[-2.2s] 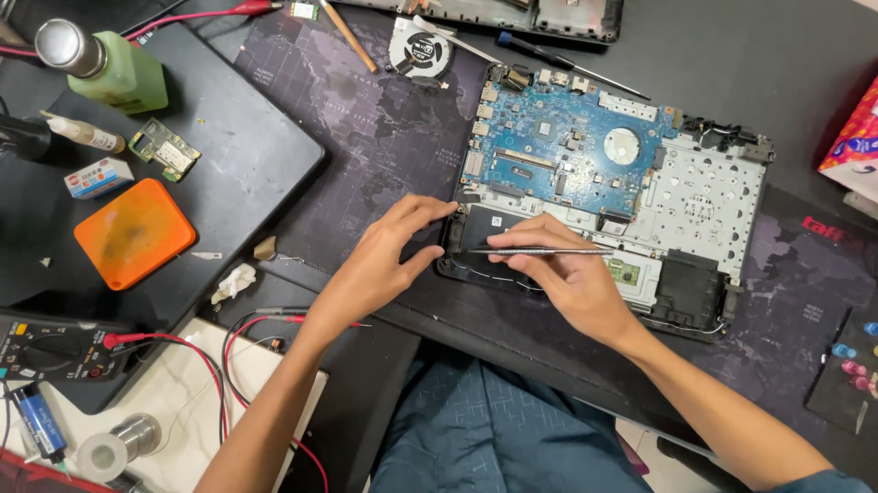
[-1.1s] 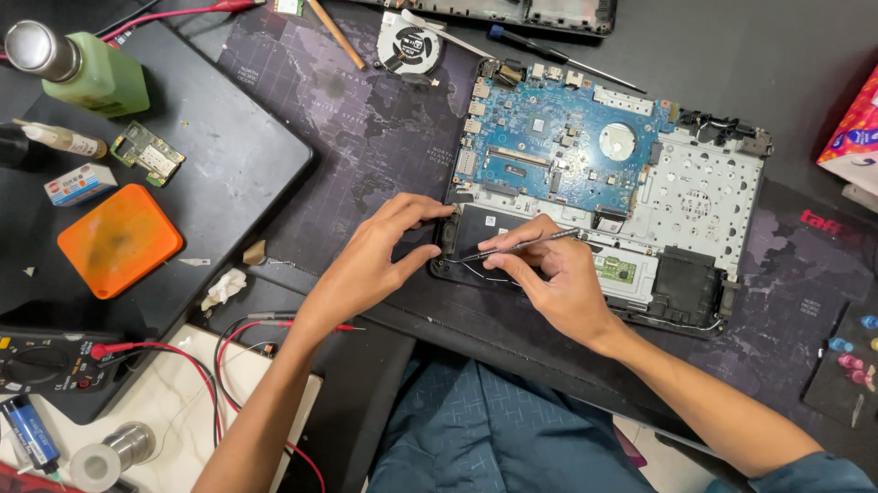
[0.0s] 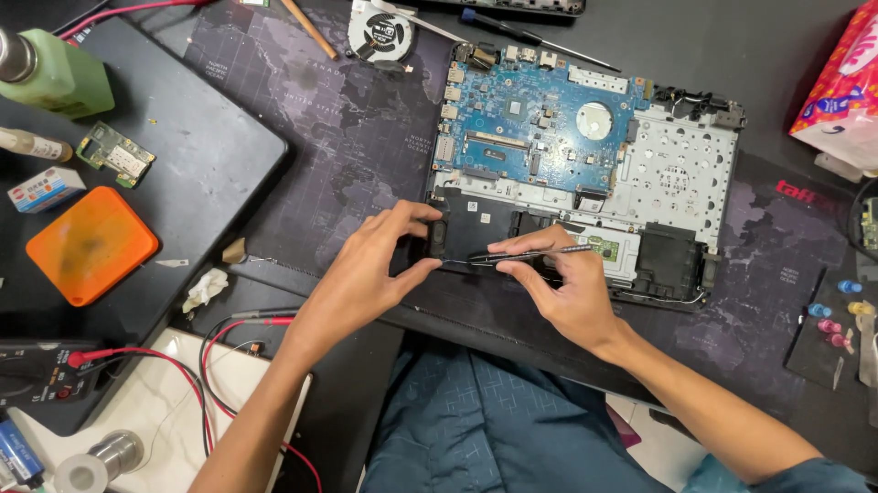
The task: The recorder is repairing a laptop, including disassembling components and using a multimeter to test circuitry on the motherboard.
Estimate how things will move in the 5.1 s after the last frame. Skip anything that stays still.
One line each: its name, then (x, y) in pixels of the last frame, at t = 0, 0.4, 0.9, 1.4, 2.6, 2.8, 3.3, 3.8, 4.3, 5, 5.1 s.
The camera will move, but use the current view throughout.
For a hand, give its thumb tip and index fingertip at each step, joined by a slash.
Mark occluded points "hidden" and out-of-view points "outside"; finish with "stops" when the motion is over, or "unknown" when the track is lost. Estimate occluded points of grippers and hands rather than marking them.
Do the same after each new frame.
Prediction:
metal tweezers: (528, 255) (532, 250) (579, 256) (579, 256) (642, 274) (634, 276) (657, 268) (718, 300) (690, 305) (736, 313) (735, 323)
black speaker pair with white wire: (438, 238) (439, 236) (445, 223) (452, 220) (467, 206) (469, 206) (571, 277) (513, 239) (513, 245) (527, 242) (524, 248)
left hand: (435, 267)/(431, 213) (436, 265)/(433, 211) (444, 253)/(435, 198) (452, 252)/(440, 199) (457, 237)/(447, 182) (458, 236)/(449, 185) (564, 300)/(583, 238) (581, 291)/(598, 280) (608, 294)/(615, 285) (603, 299)/(639, 283) (595, 308)/(633, 294)
right hand: (508, 266)/(511, 250) (518, 262)/(525, 249) (552, 264)/(564, 249) (551, 274)/(558, 259) (613, 283)/(627, 267) (606, 284)/(620, 270) (626, 280)/(632, 264) (680, 303)/(701, 292) (653, 306)/(677, 296) (705, 314)/(734, 304) (704, 321)/(729, 310)

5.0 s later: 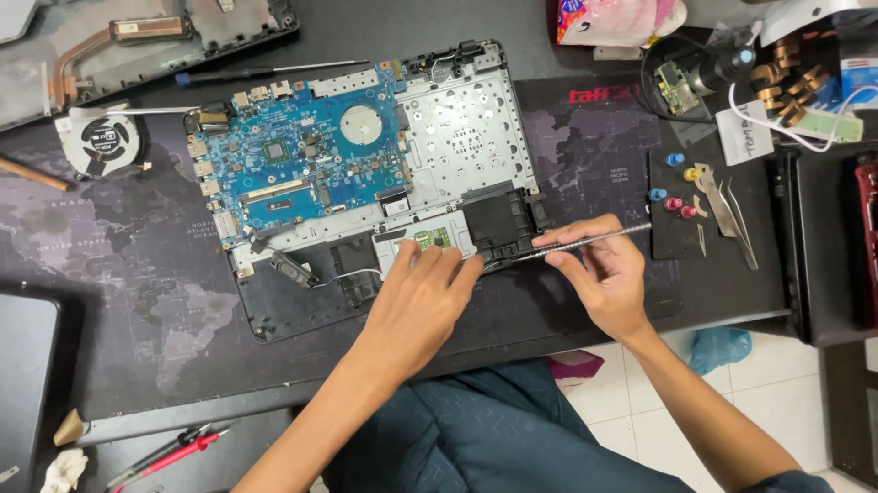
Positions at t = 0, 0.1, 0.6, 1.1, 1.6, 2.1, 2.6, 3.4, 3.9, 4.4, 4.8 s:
metal tweezers: (576, 244) (579, 254) (563, 268) (573, 257) (583, 255) (603, 248) (615, 243) (682, 183) (558, 213) (534, 193) (347, 187)
black speaker pair with white wire: (343, 275) (345, 280) (349, 282) (351, 269) (356, 270) (363, 262) (367, 264) (521, 280) (459, 316) (453, 329) (275, 236)
left hand: (450, 289)/(472, 261) (448, 301)/(474, 272) (480, 289)/(471, 286) (477, 281)/(480, 260) (493, 278)/(517, 243) (490, 276)/(500, 263) (521, 266)/(513, 255) (495, 277)/(491, 255) (325, 264)/(290, 206) (293, 281)/(257, 243) (306, 263)/(236, 194)
right hand: (554, 256)/(570, 237) (555, 262)/(568, 244) (534, 276)/(545, 264) (543, 263)/(558, 254) (550, 267)/(564, 255) (572, 259)/(587, 245) (583, 253)/(599, 237) (661, 196)/(655, 185) (531, 221)/(553, 188) (516, 214)/(524, 165) (329, 222)/(326, 210)

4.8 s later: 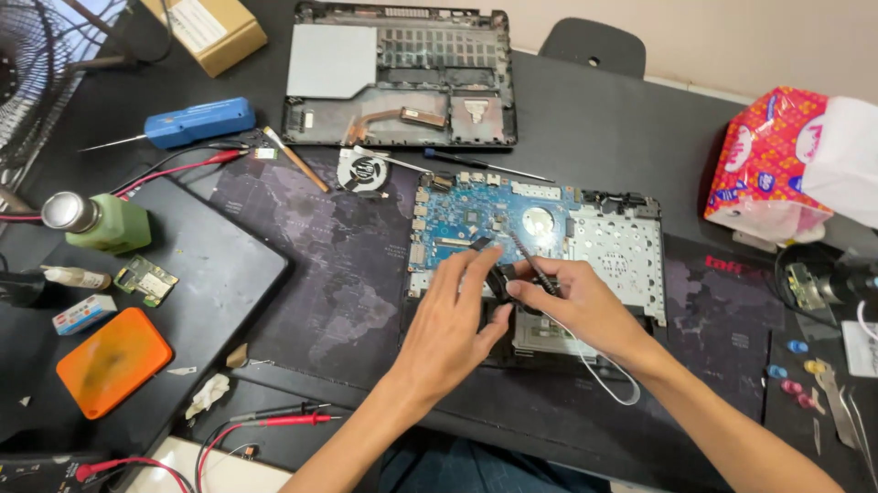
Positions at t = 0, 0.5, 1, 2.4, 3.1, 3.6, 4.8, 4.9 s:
metal tweezers: (535, 267) (468, 60) outside (690, 208) (669, 227) (625, 242) (631, 158) (612, 156)
black speaker pair with white wire: (499, 282) (468, 74) (438, 60) stops
laptop palmrest chassis with silver plate: (583, 260) (583, 260) (583, 260) (583, 260) (553, 285) (496, 309) (472, 311) (469, 307)
left hand: (501, 309)/(491, 248) (425, 215)/(393, 180) (417, 214)/(397, 189) outside (402, 384)/(411, 308) (349, 355)/(342, 308) (489, 264)/(487, 223) (517, 251)/(514, 209)
right hand: (517, 287)/(508, 279) (453, 93)/(477, 89) (474, 20)/(476, 13) (671, 219)/(676, 221) (663, 242)/(666, 251) (623, 255)/(630, 273) (618, 184)/(614, 170) (607, 166)/(600, 154)

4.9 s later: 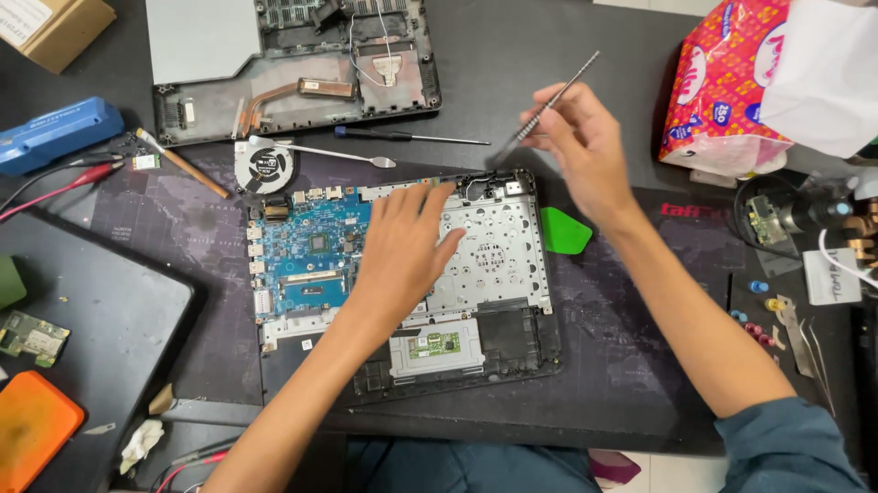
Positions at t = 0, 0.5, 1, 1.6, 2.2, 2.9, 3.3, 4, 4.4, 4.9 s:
metal tweezers: (546, 107) (527, 126) (524, 130) (523, 129) (544, 118) (556, 115) stops
thin black and white antenna wires: (473, 185) (473, 185) (480, 169) (476, 161) (478, 168) (476, 170) (459, 168) stops
left hand: (457, 233)/(445, 187) (461, 205)/(453, 201) (469, 177)/(461, 181) (461, 151)/(455, 158) (492, 186)/(476, 157) (473, 166)/(467, 165) (305, 185)/(293, 161) (261, 212)/(259, 207) (259, 203)/(251, 199) (260, 197)/(258, 198)
right hand: (542, 120)/(534, 107) (524, 134)/(519, 122) (516, 140)/(514, 127) (512, 141)/(510, 129) (543, 119)/(542, 110) (556, 110)/(555, 103) (557, 109)/(552, 103) (555, 109)/(544, 104) stops

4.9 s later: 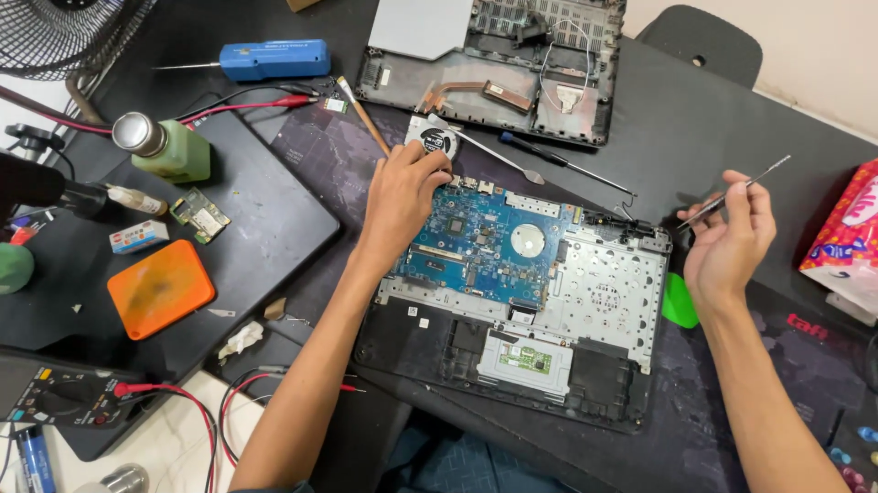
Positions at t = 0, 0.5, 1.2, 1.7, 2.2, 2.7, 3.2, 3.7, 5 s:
metal tweezers: (734, 193) (731, 194) (728, 192) (720, 258) (718, 262) (715, 265) stops
blue motherboard: (480, 242) (480, 242) (480, 242) (476, 233) (477, 241) (475, 244) (476, 243) (477, 244) (487, 225)
left hand: (447, 172)/(443, 173) (436, 167)/(430, 161) (412, 214)/(402, 185) (407, 211)/(397, 181) (392, 218)/(396, 199) (375, 223)/(389, 197) (389, 228)/(399, 202) (396, 231)/(404, 204) (382, 218)/(392, 196)
right hand: (742, 185)/(731, 177) (740, 189)/(727, 184) (751, 183)/(719, 170) (707, 264)/(726, 252) (675, 263)/(662, 252) (606, 229)/(589, 215) (584, 247)/(574, 224) (582, 247)/(572, 225) (612, 232)/(591, 227)

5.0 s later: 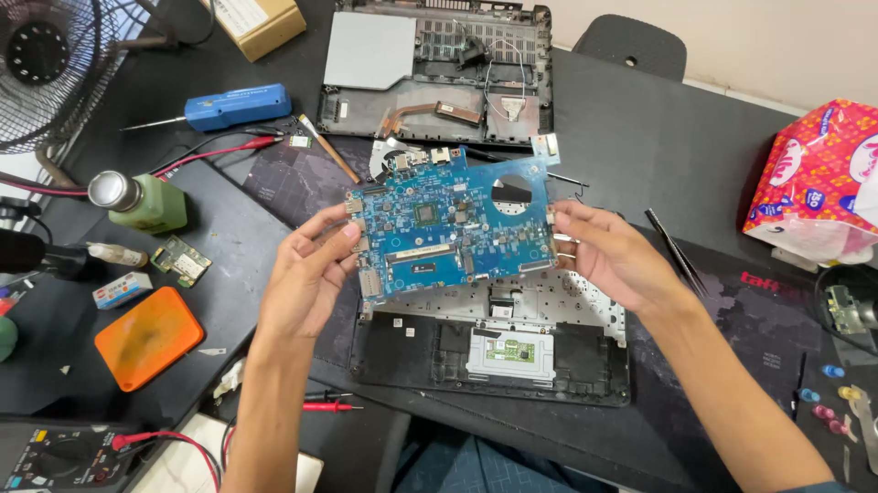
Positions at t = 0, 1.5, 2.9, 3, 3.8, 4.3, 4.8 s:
black speaker pair with white wire: (475, 53) (539, 48) (631, 113) (631, 113) (631, 113) (631, 113) (619, 136)
blue motherboard: (453, 226) (445, 227) (475, 158) (472, 159) (430, 145) (429, 292) (443, 296)
left hand: (351, 230)/(359, 209) (357, 233)/(362, 202) (397, 179)/(394, 152) (393, 171)/(393, 145) (342, 170)/(344, 150) (331, 288)/(340, 268) (346, 290)/(352, 270)
right hand: (566, 217)/(548, 215) (551, 67)/(549, 43) (572, 151)/(557, 157) (571, 155)/(553, 158) (605, 150)/(592, 138) (635, 315)/(646, 284) (608, 158)/(611, 122)

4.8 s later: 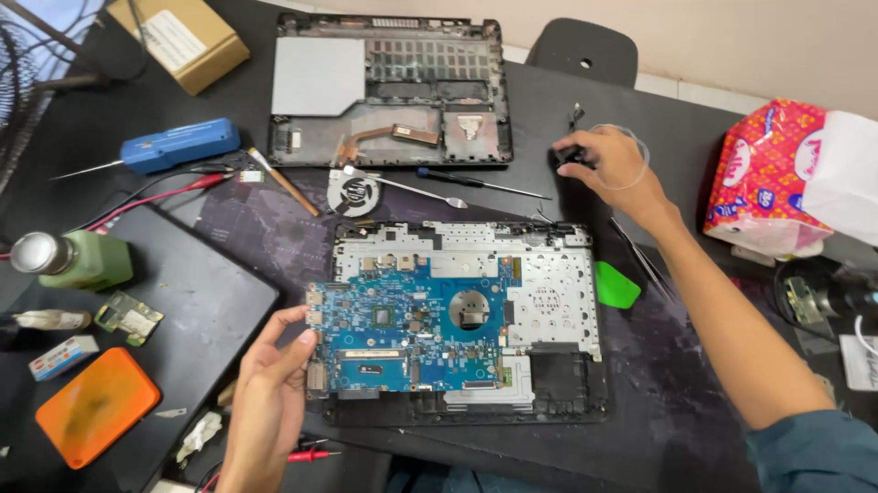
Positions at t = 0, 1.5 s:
black speaker pair with white wire: (572, 153) (424, 73)
blue motherboard: (412, 329) (404, 347)
left hand: (308, 334)/(313, 312) (316, 347)/(324, 327)
right hand: (565, 172)/(564, 137) (384, 128)/(385, 113)

